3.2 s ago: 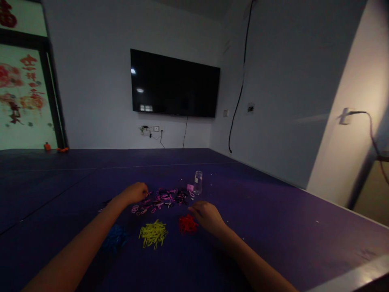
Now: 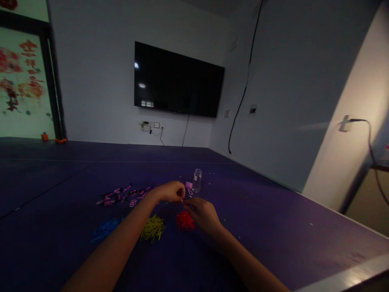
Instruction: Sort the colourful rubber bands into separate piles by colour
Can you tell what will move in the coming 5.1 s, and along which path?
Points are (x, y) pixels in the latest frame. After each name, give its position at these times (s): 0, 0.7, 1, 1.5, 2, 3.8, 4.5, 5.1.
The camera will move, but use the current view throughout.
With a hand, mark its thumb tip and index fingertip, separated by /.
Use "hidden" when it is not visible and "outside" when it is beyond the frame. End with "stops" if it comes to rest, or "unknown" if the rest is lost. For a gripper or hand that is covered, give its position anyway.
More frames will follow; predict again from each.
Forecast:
left hand: (180, 203)/(183, 202) (156, 196)/(160, 199) (157, 198)/(160, 199) (159, 197)/(161, 197) (184, 201)/(189, 204) (166, 183)/(168, 182) (169, 243)/(181, 227) (179, 285)/(191, 275)
right hand: (186, 207)/(182, 205) (185, 211)/(182, 212) (185, 210)/(182, 210) (186, 209)/(182, 209) (189, 204)/(183, 200) (187, 202)/(187, 208) (177, 225)/(175, 231) (188, 214)/(183, 215)

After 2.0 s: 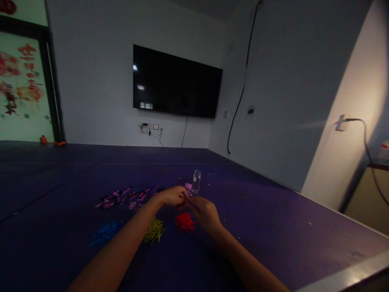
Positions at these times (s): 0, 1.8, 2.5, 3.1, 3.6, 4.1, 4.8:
left hand: (183, 203)/(188, 205) (165, 184)/(167, 184) (168, 245)/(180, 228) (179, 287)/(191, 277) (178, 278)/(181, 263) (176, 269)/(174, 253) (175, 265)/(175, 252)
right hand: (189, 205)/(183, 201) (186, 203)/(186, 209) (176, 227)/(175, 233) (187, 215)/(183, 216) (187, 213)/(176, 209) (184, 217)/(173, 213) (188, 209)/(179, 204)

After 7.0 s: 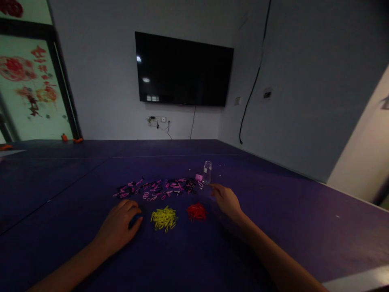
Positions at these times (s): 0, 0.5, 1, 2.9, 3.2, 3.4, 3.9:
right hand: (214, 189)/(208, 186) (215, 189)/(209, 186) (214, 190)/(208, 186) (194, 207)/(186, 205) (194, 207)/(189, 211) (197, 200)/(191, 203) (207, 194)/(202, 199)

